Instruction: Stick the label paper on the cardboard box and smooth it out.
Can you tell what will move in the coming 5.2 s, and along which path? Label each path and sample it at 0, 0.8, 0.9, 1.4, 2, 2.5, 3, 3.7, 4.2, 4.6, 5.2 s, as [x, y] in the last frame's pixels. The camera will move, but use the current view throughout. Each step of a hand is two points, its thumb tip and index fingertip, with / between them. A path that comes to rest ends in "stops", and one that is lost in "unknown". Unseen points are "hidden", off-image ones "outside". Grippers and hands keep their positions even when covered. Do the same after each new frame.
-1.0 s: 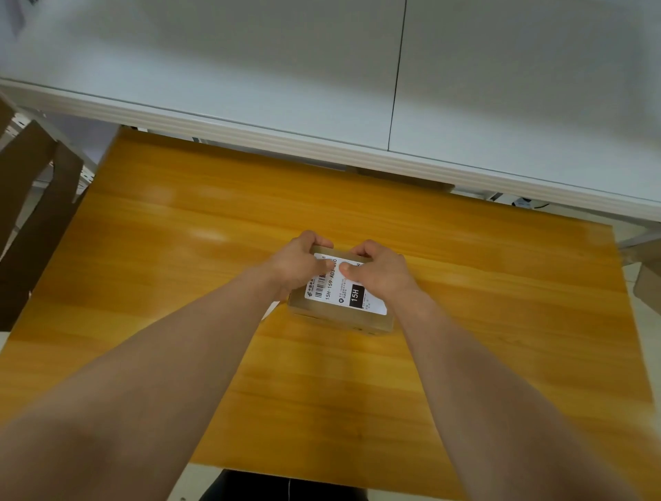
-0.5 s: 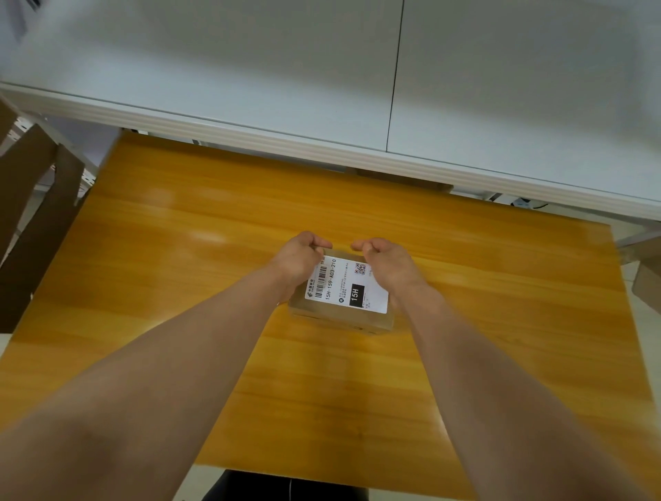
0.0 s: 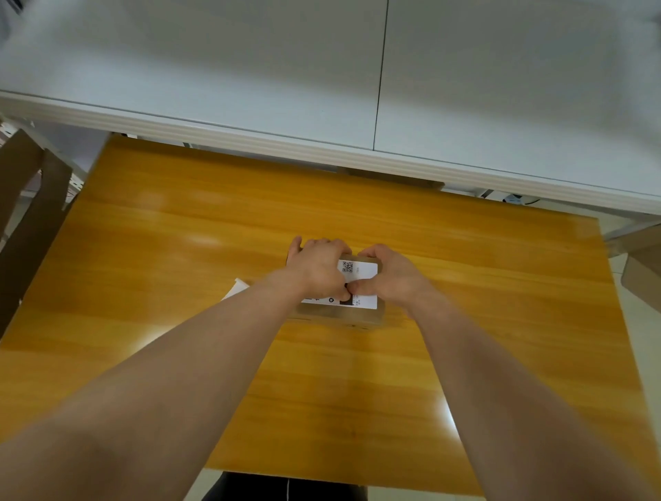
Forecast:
small cardboard box with white shipping label: [336, 288] [335, 288] [336, 288] [338, 283] [348, 291] [348, 292] [348, 291] [351, 299] [350, 288] [342, 296] [340, 300]
left hand: [349, 296]/[347, 248] [356, 264]/[347, 255] [354, 260]/[346, 256] [338, 240]/[329, 249] [336, 272]/[327, 229] [341, 266]/[334, 244] [343, 251]/[340, 242] [335, 263]/[336, 250] [307, 254]/[311, 249] [342, 288]/[345, 221] [341, 272]/[326, 261]
right hand: [348, 291]/[358, 259] [358, 261]/[357, 254] [361, 258]/[356, 253] [383, 234]/[380, 228] [349, 277]/[359, 237] [344, 278]/[353, 244] [340, 251]/[349, 235] [351, 262]/[351, 248] [371, 237]/[368, 241] [346, 256]/[342, 249] [345, 280]/[341, 260]

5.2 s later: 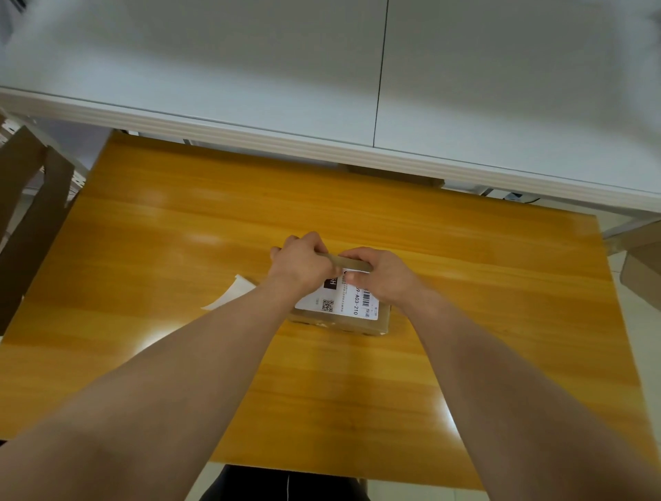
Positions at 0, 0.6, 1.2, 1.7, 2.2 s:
left hand: [341, 267]/[327, 256] [320, 282]/[325, 259] [336, 269]/[325, 262] [335, 272]/[327, 262] [308, 227]/[295, 220]
right hand: [345, 275]/[341, 256] [331, 286]/[341, 258] [345, 262]/[335, 257] [364, 268]/[352, 252] [386, 262]/[371, 255]

